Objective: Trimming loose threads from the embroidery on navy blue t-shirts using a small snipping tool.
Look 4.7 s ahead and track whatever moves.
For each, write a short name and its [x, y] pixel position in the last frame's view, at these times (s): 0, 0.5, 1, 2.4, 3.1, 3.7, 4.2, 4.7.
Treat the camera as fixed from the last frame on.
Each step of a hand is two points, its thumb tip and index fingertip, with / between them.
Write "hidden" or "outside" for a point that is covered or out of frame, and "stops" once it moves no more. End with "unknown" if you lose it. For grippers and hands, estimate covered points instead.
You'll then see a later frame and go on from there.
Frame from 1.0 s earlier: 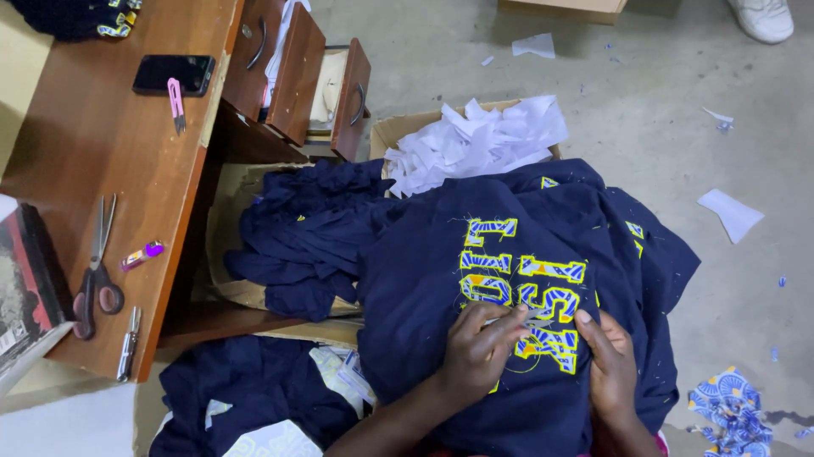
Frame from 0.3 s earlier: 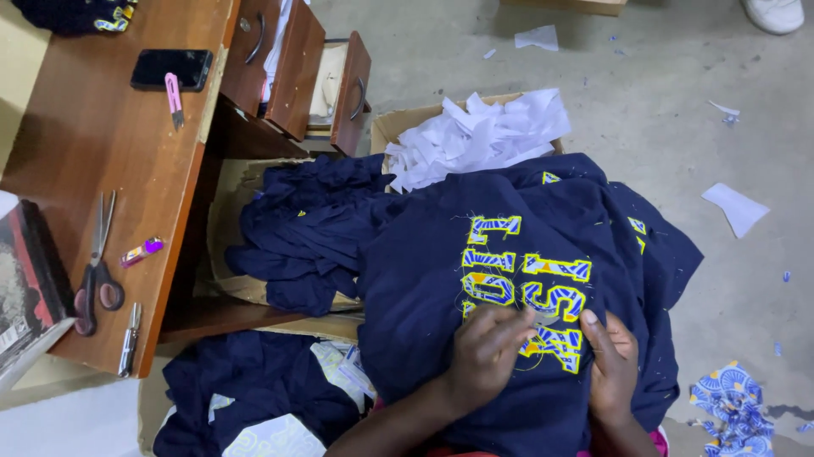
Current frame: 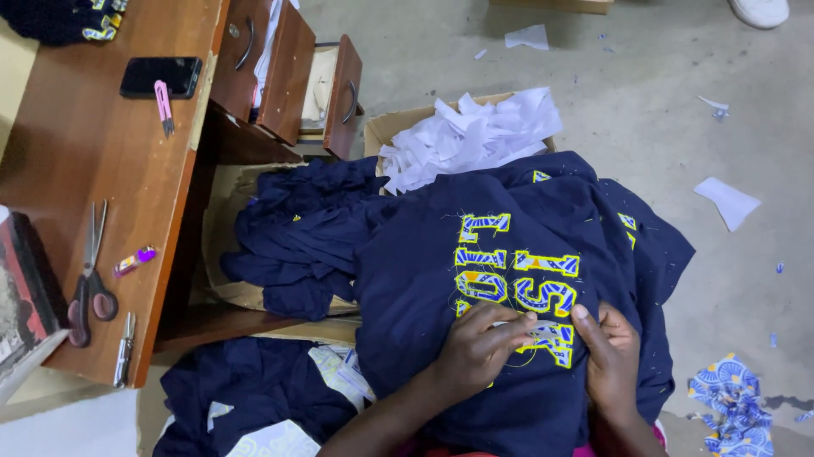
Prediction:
small metal thread snips: [533, 330] [529, 314] [510, 288] [516, 291] [512, 287] stops
left hand: [527, 336]/[533, 316] [521, 324]/[529, 309] [502, 296]/[507, 279] [509, 302]/[512, 283] [499, 293]/[507, 283] stops
right hand: [575, 309]/[586, 335] [570, 300]/[555, 278] [554, 282]/[550, 270] [558, 287]/[549, 272] [563, 285]/[550, 275] [562, 286]/[546, 275] [564, 286]/[556, 278] [565, 288]/[554, 279]

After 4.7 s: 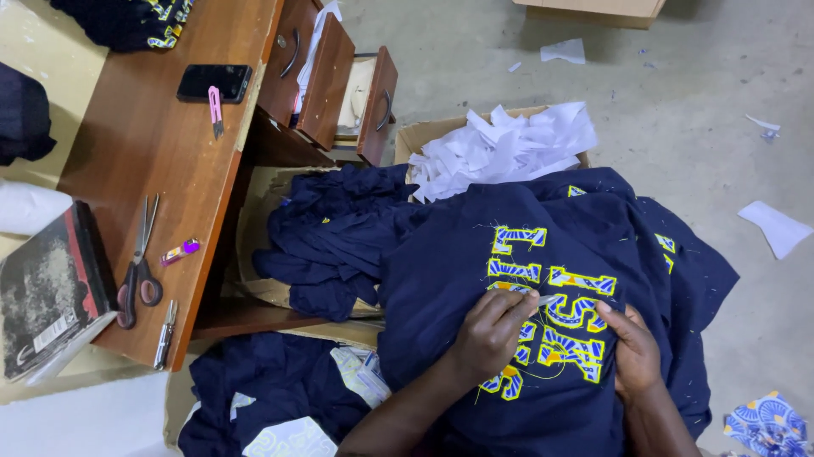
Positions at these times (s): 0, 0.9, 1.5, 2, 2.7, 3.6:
small metal thread snips: [543, 300] [541, 304] [539, 300] [491, 291] [538, 296] [515, 325]
left hand: [528, 308]/[535, 293] [525, 312]/[534, 298] [531, 312]/[534, 293] [490, 301]/[487, 279] [519, 309]/[533, 290] [507, 331]/[513, 314]
right hand: [596, 307]/[585, 297] [576, 312]/[571, 299] [572, 313]/[578, 304] [533, 297]/[540, 288] [563, 287]/[562, 293] [579, 331]/[580, 313]

